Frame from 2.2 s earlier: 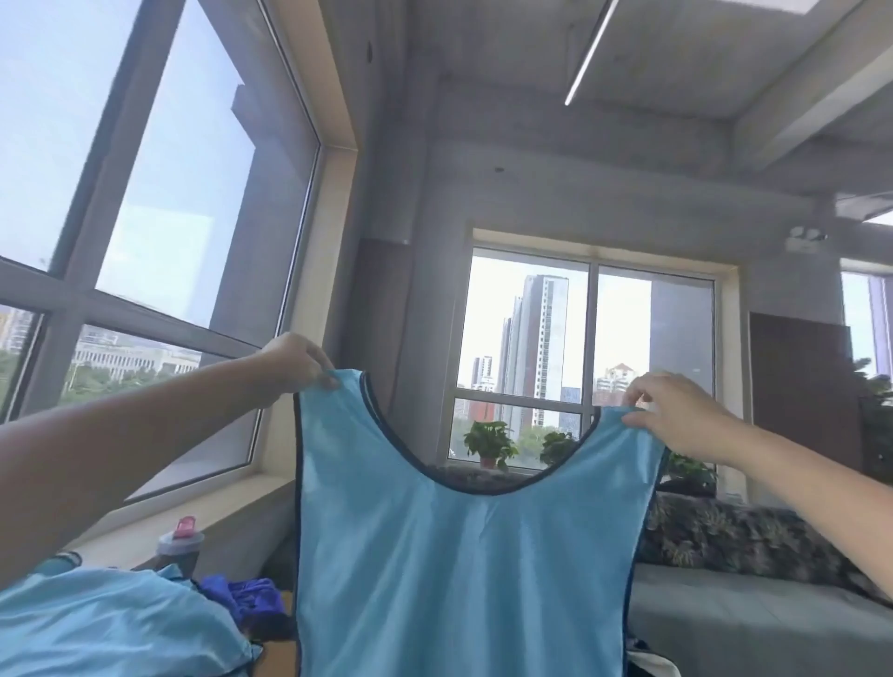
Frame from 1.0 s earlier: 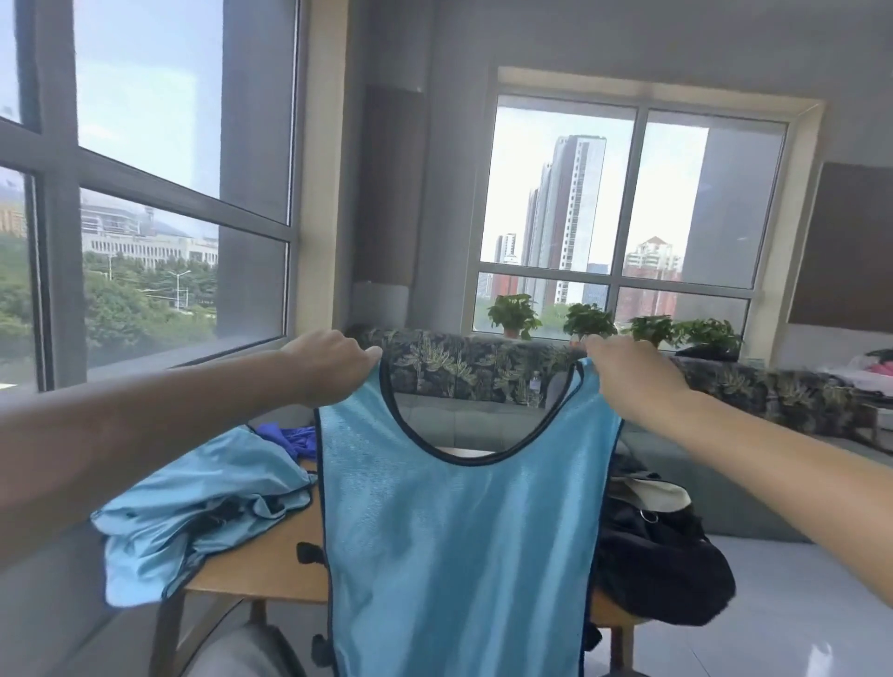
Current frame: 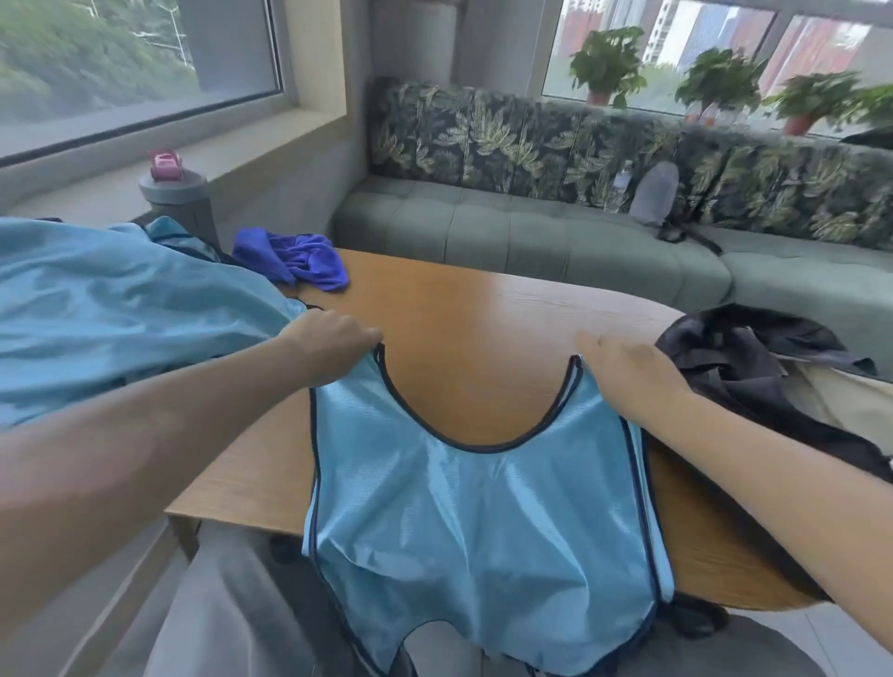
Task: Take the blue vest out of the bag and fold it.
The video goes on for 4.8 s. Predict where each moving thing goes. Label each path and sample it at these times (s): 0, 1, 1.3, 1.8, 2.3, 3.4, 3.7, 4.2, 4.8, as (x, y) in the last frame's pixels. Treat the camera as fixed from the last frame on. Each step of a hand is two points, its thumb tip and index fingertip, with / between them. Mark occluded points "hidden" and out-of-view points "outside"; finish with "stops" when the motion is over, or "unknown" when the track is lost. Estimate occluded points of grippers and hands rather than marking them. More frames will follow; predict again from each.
light blue vest with black trim: (481, 537) (467, 528) (472, 483) (480, 395) (476, 385) (478, 425) (481, 436) (477, 440) (494, 450)
left hand: (344, 334)/(358, 339) (431, 375)/(427, 346) (443, 335)/(441, 311) (444, 278)/(442, 263) (433, 263)/(435, 262) (432, 358)/(416, 331) (383, 387)/(361, 348) (332, 469)/(303, 475) (355, 490)/(354, 507)
right hand: (628, 373)/(601, 351) (529, 388)/(528, 364) (520, 349)/(520, 329) (522, 289)/(520, 277) (539, 270)/(530, 277) (556, 383)/(565, 365) (581, 424)/(585, 399) (634, 500)/(637, 482) (682, 499)/(668, 469)

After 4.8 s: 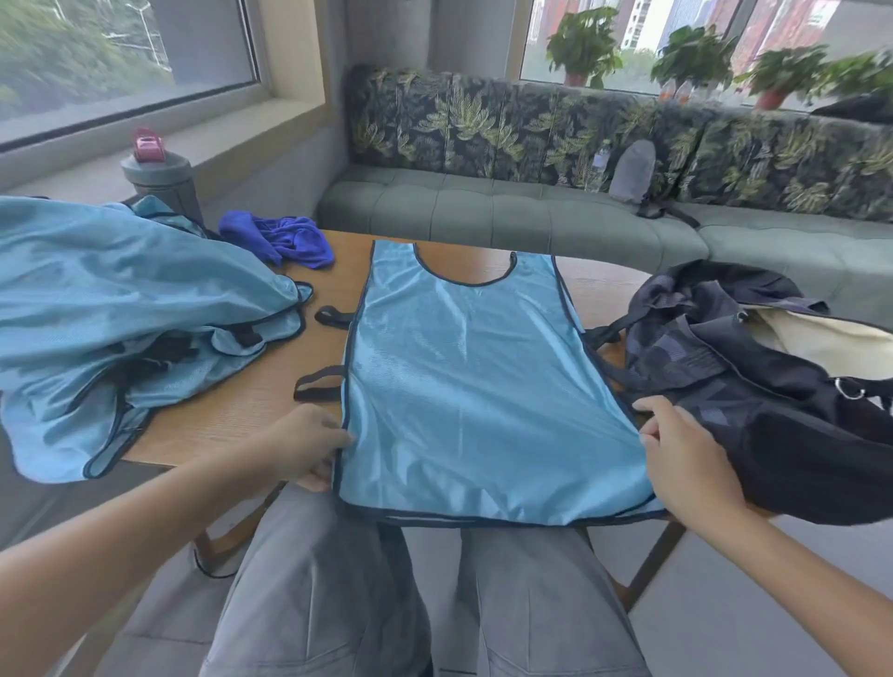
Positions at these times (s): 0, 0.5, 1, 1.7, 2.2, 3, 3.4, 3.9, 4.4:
light blue vest with black trim: (477, 398) (477, 397) (467, 391) (464, 392) (462, 385) (465, 354) (463, 361) (460, 400) (431, 447)
left hand: (348, 440)/(348, 457) (384, 404)/(373, 391) (381, 422)/(373, 375) (379, 512)/(366, 467) (324, 485)/(351, 465) (299, 392)/(315, 385) (311, 415)/(326, 421) (287, 457)/(296, 471) (227, 454)/(223, 482)
right hand: (653, 432)/(639, 407) (582, 400)/(574, 380) (566, 394)/(575, 366) (592, 514)/(596, 482) (651, 501)/(611, 466) (639, 436)/(611, 417) (639, 427)/(627, 423) (648, 515)/(633, 501) (648, 510)/(653, 524)

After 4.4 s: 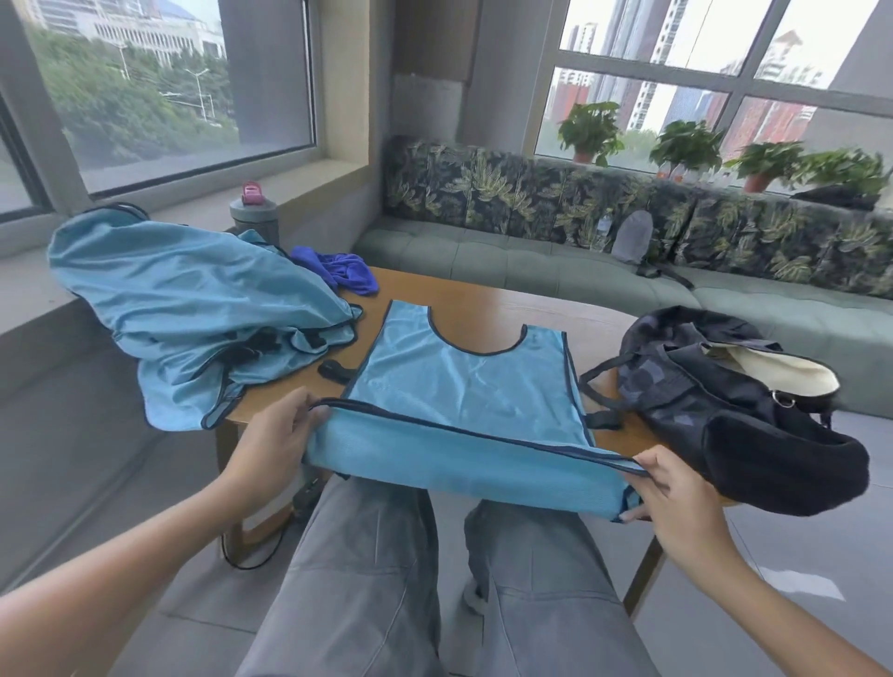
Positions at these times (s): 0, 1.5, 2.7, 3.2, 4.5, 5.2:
light blue vest with black trim: (469, 412) (454, 382) (456, 389) (450, 368) (452, 364) (460, 369)
left hand: (326, 405)/(321, 425) (370, 297)/(359, 304) (406, 335)/(400, 320) (397, 370)/(392, 372) (321, 398)/(332, 392) (340, 416)/(350, 391)
right hand: (626, 471)/(629, 480) (539, 314)/(549, 323) (515, 340)/(516, 337) (515, 369)/(516, 361) (610, 425)/(580, 396) (611, 428)/(589, 394)

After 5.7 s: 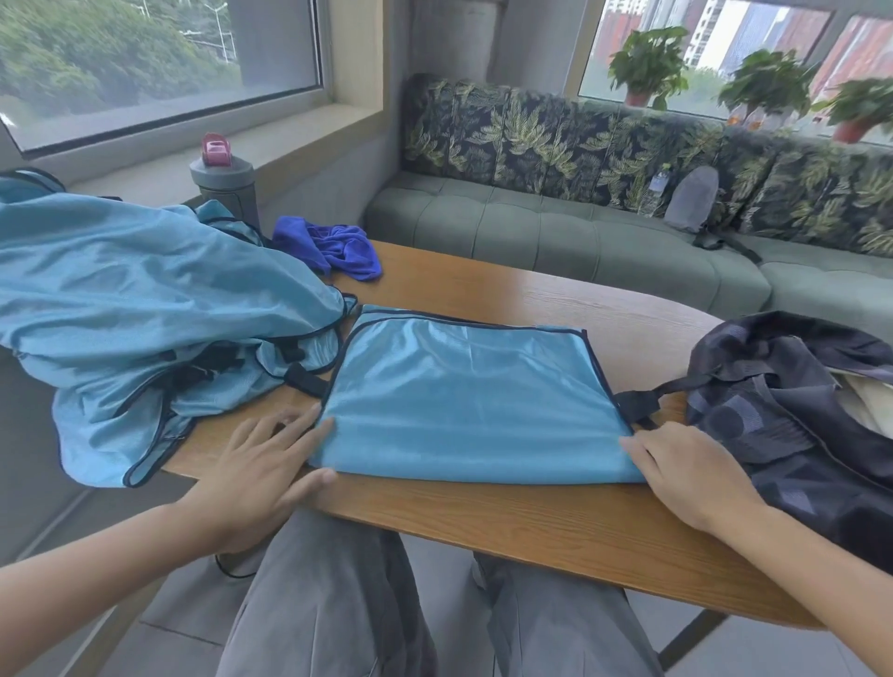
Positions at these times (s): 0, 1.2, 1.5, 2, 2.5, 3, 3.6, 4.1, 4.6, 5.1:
light blue vest with black trim: (470, 399) (477, 330) (501, 197) (477, 424) (481, 428) (474, 410) (496, 411) (489, 409) (477, 413) (485, 428)
left hand: (329, 468)/(331, 419) (367, 242)/(363, 218) (343, 160)/(345, 118) (288, 490)/(349, 469) (337, 404)/(350, 418) (432, 505)/(440, 497) (376, 430)/(394, 400) (365, 577)/(391, 465) (312, 507)/(367, 479) (313, 533)/(353, 509)
right hand: (630, 438)/(645, 467) (615, 251)/(618, 257) (697, 154)/(673, 140) (671, 558)/(629, 526) (627, 513)/(623, 484) (628, 376)/(615, 370) (530, 461)/(535, 414) (582, 459)/(583, 443) (560, 565)/(571, 514) (608, 597)/(600, 577)

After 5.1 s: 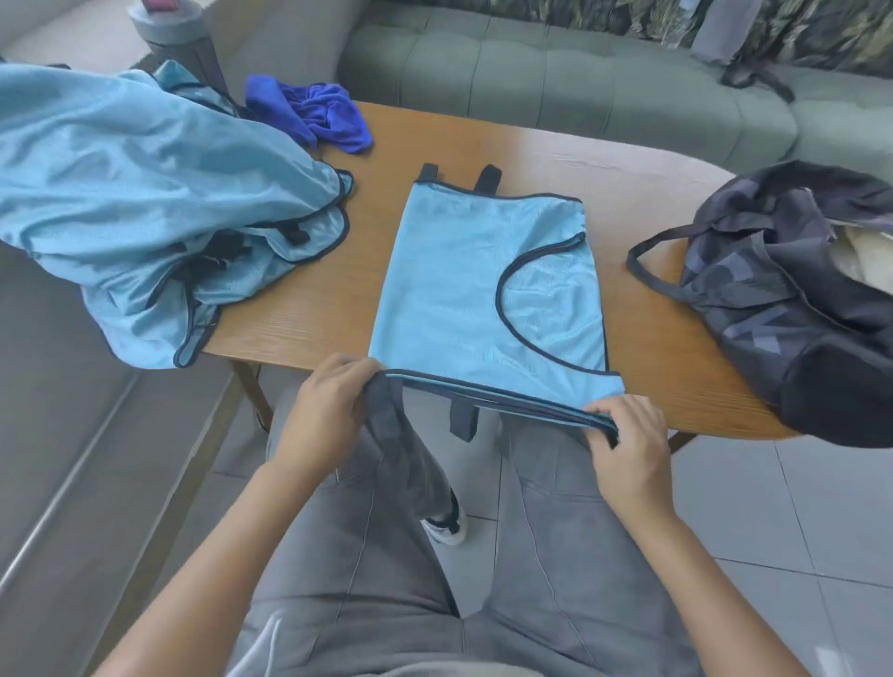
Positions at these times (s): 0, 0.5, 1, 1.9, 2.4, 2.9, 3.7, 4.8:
light blue vest with black trim: (491, 300) (500, 283) (505, 268) (513, 280) (492, 334) (487, 337) (483, 346) (486, 335)
left hand: (347, 396)/(378, 375) (395, 303)/(395, 315) (405, 207)/(401, 226) (449, 276)/(412, 255) (433, 286)/(425, 242) (432, 285)/(436, 242) (470, 246)/(467, 230) (461, 222)/(463, 237)
right hand: (595, 429)/(590, 415) (625, 332)/(628, 336) (596, 207)/(604, 217) (479, 277)/(462, 263) (425, 250)/(425, 222) (466, 251)/(472, 218) (473, 219)/(471, 222) (488, 210)/(496, 210)

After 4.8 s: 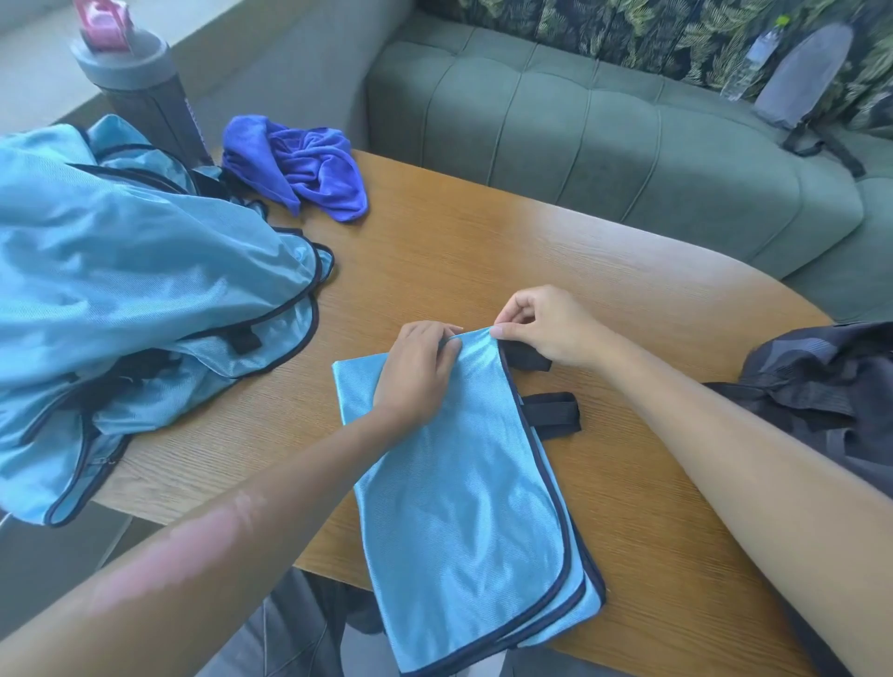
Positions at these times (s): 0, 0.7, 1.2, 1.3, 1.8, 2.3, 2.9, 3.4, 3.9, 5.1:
light blue vest with black trim: (463, 496) (457, 489) (483, 466) (480, 466) (476, 486) (498, 494) (497, 459) (501, 445) (508, 449) (509, 437)
left hand: (454, 339)/(455, 356) (442, 477)/(419, 412) (463, 463)/(464, 400) (437, 506)/(453, 446) (363, 567)/(431, 522) (405, 537)/(401, 537) (428, 406)/(442, 412) (447, 398)/(439, 364) (491, 448)/(511, 400) (488, 441)/(501, 384)
right hand: (488, 331)/(499, 330) (478, 486)/(475, 426) (526, 493)/(530, 435) (536, 529)/(537, 461) (529, 639)/(531, 536) (551, 595)/(550, 575) (567, 494)/(583, 466) (575, 465)/(562, 442) (560, 544)/(559, 481) (599, 477)/(582, 444)

